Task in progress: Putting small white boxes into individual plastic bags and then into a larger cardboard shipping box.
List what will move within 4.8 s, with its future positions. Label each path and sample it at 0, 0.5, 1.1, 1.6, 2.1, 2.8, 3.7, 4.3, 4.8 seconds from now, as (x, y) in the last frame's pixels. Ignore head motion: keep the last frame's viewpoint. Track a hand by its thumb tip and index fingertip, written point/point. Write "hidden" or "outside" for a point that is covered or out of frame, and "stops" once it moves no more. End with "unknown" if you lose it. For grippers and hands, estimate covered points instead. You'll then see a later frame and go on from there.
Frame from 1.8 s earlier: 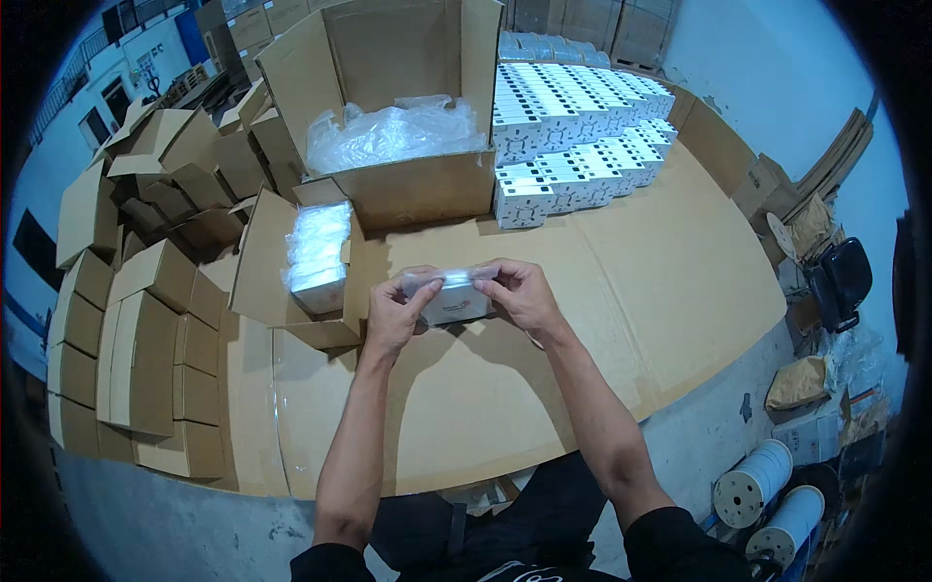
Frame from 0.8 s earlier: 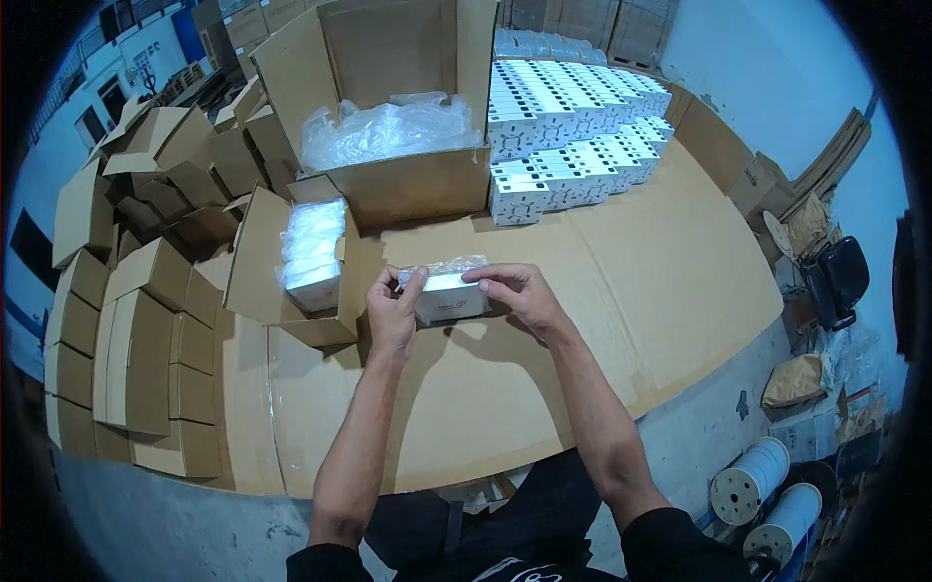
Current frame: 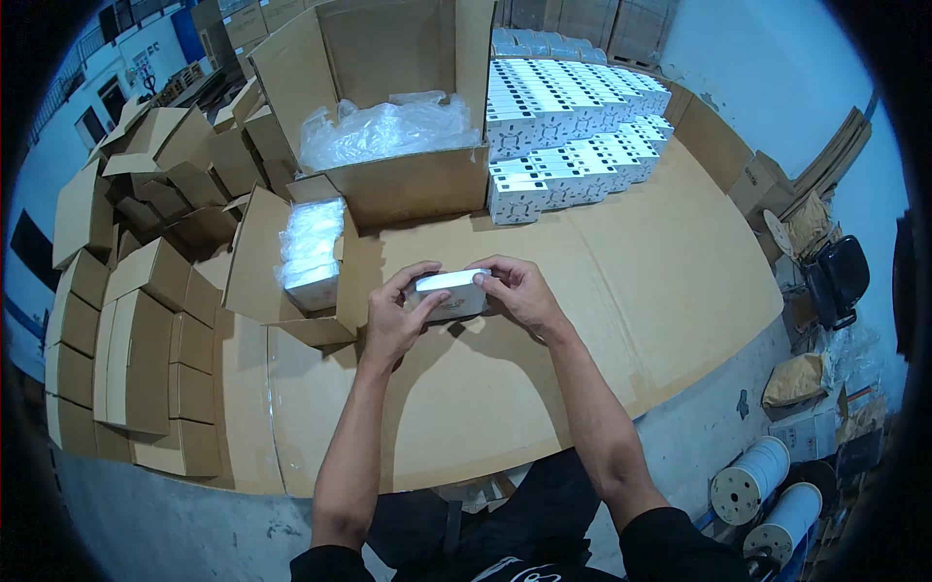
small white box in a plastic bag: (450, 294) (451, 294) (343, 220) (291, 278) (294, 290) (306, 293) stops
small white box with logo: (514, 205) (514, 205) (514, 205) (514, 205) (514, 205) (514, 205) (520, 220) (451, 271) (442, 257)
right hand: (476, 282)/(465, 271) (482, 283)/(472, 266) (398, 239)/(397, 225) (351, 269)/(338, 248) (344, 291)/(327, 277) (478, 237)/(471, 204) (538, 225)/(535, 202) (468, 277)/(466, 258) (467, 276)/(470, 263)

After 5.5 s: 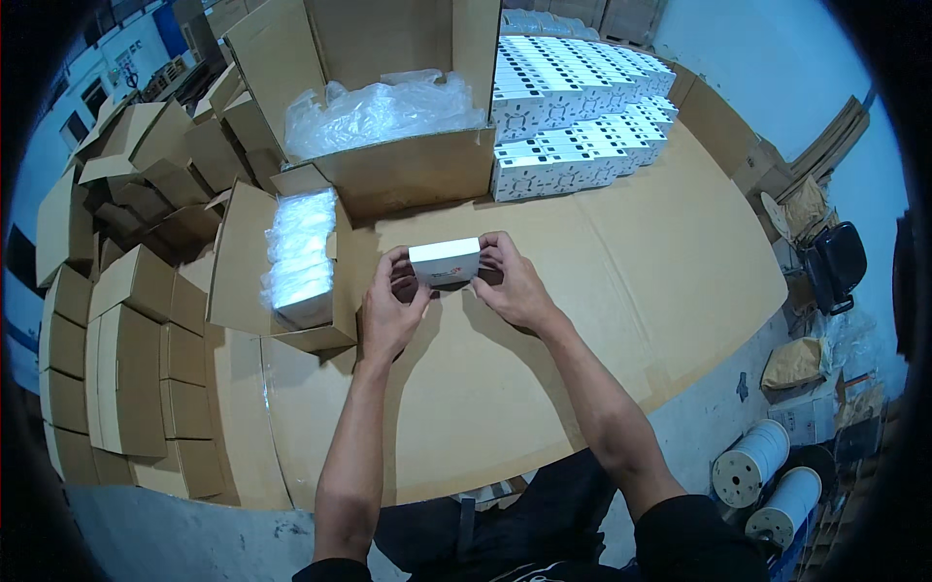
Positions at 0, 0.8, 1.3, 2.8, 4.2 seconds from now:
left hand: (428, 287)/(410, 253) (391, 72)/(388, 68) (394, 84)/(392, 82) (426, 327)/(418, 316) (443, 348)/(432, 333)
right hand: (478, 279)/(481, 246) (491, 290)/(493, 248) (487, 287)/(491, 249) (494, 321)/(488, 291) (490, 315)/(492, 305)

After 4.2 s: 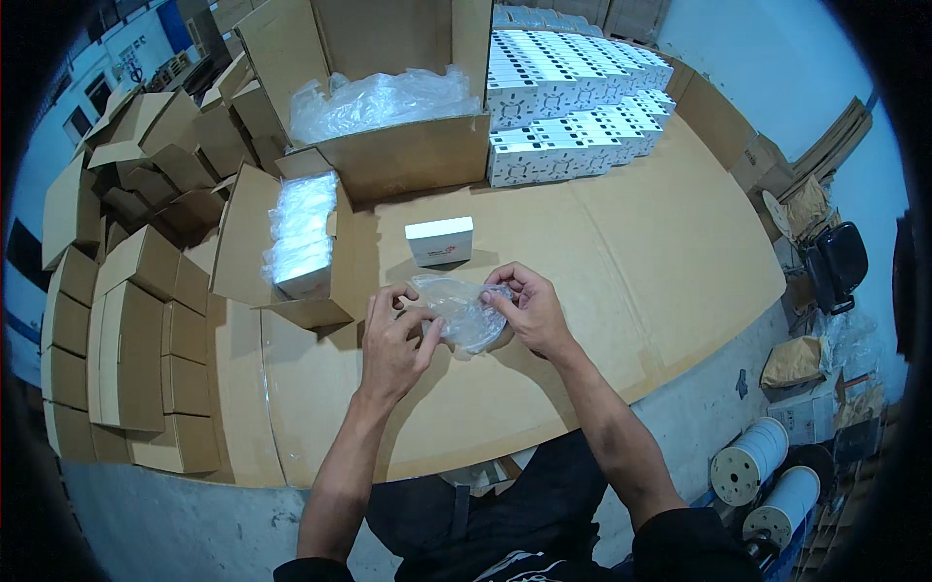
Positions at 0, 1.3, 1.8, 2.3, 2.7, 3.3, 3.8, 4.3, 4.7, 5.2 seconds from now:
clear plastic bag: (463, 314) (461, 318) (483, 291) (461, 315) (437, 307) (450, 310) (454, 306) (446, 321) (446, 309) (450, 314)
left hand: (439, 327)/(429, 311) (425, 311)/(401, 281) (436, 316)/(430, 316) (433, 312)/(432, 312) (403, 297)/(402, 301) (467, 333)/(439, 294) (462, 327)/(437, 292) (463, 330)/(434, 283) stops
right hand: (486, 295)/(487, 286) (498, 273)/(492, 290) (536, 257)/(521, 271) (501, 271)/(490, 274) (474, 292)/(480, 288) (482, 283)/(477, 292) (461, 291)/(456, 256) (436, 311)/(420, 289) (447, 297)/(448, 293) (447, 323)/(420, 287)

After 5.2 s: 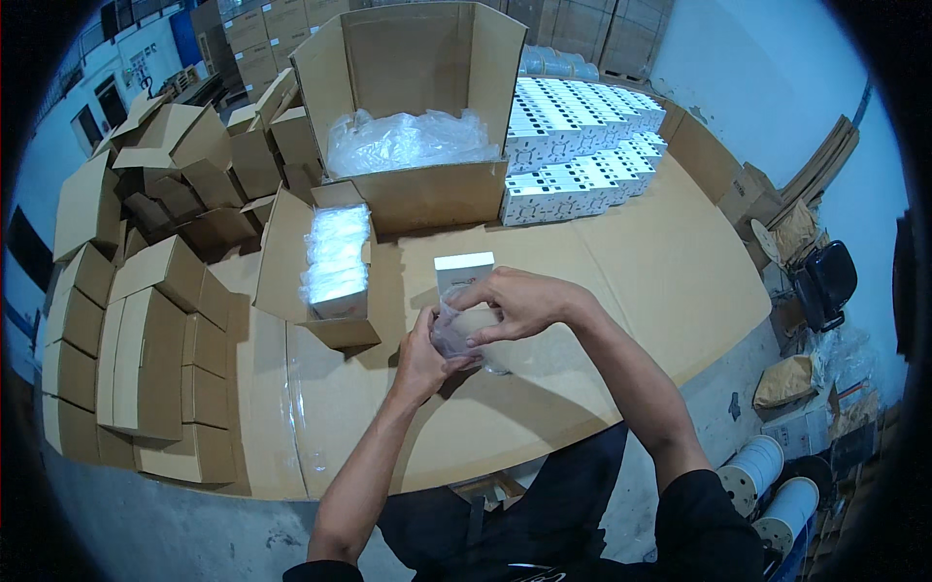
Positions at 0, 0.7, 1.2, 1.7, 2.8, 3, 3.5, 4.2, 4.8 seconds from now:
small white box with logo: (463, 271) (459, 273) (492, 233) (464, 272) (447, 278) (448, 284) (451, 312) (450, 299) (454, 304)
clear plastic bag: (469, 338) (456, 319) (455, 327) (454, 333) (455, 311) (456, 315) (454, 308) (448, 291) (450, 298)
left hand: (481, 358)/(451, 311) (469, 350)/(432, 306) (463, 358)/(432, 311) (461, 357)/(432, 313) (432, 290)/(431, 286) (432, 290)/(433, 283) (422, 280)/(432, 281) (402, 276)/(419, 260) (448, 297)/(443, 282)
right hand: (469, 344)/(445, 313) (485, 285)/(479, 254) (519, 253)/(530, 248) (499, 269)/(510, 260) (472, 287)/(465, 287) (472, 283)/(464, 286) (479, 274)/(464, 274) (458, 313)/(453, 284) (472, 303)/(464, 283)

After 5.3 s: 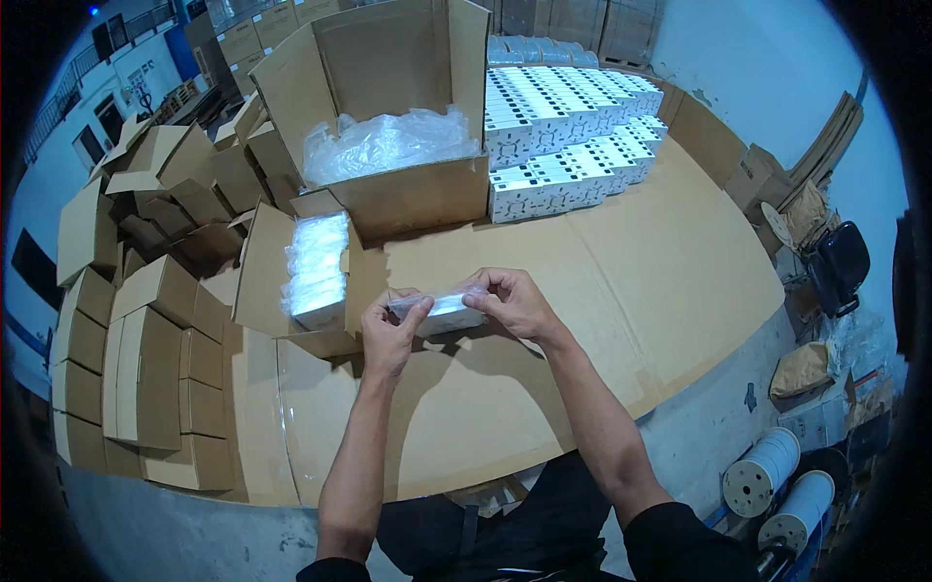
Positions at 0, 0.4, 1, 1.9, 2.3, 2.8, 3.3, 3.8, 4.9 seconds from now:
small white box with logo: (449, 313) (448, 311) (447, 312) (446, 308) (457, 293) (317, 288) (301, 311) (310, 328) (317, 330)
clear plastic bag: (443, 308) (444, 305) (438, 308) (443, 308) (453, 296) (312, 286) (297, 311) (308, 327) (313, 329)
left hand: (427, 299)/(421, 302) (422, 294)/(411, 298) (408, 295)/(396, 302) (439, 310)/(429, 288) (448, 369)/(422, 327) (445, 398)/(424, 362) stops
right hand: (464, 299)/(467, 300) (466, 284)/(469, 273) (469, 295)/(458, 287) (467, 301)/(454, 284) (485, 283)/(477, 272) (370, 286)/(365, 267) (344, 305)/(321, 290) (343, 328)/(343, 317) (346, 319)/(336, 319)

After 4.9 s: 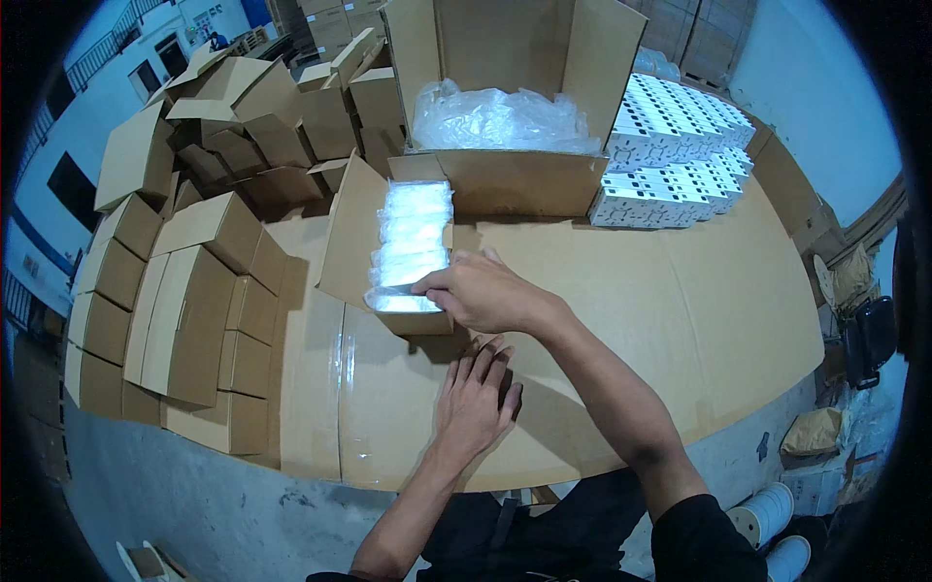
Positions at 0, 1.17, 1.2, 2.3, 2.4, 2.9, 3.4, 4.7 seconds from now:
small white box with logo: hidden (719, 143) (719, 143) (658, 223) (615, 248) (545, 263) (544, 268) (542, 285)
left hand: (516, 388)/(504, 353) (534, 314)/(537, 290) (534, 315)/(537, 291) (537, 284)/(536, 269) (539, 276)/(542, 265) (528, 275)/(509, 234) (529, 280)/(510, 235) (482, 64)/(485, 59)
right hand: (438, 295)/(423, 292) (715, 164)/(716, 132) (715, 159)/(715, 127) (670, 235)/(672, 214) (628, 258)/(631, 237) (569, 283)/(577, 262) (567, 289)/(575, 253) (586, 301)/(592, 271)

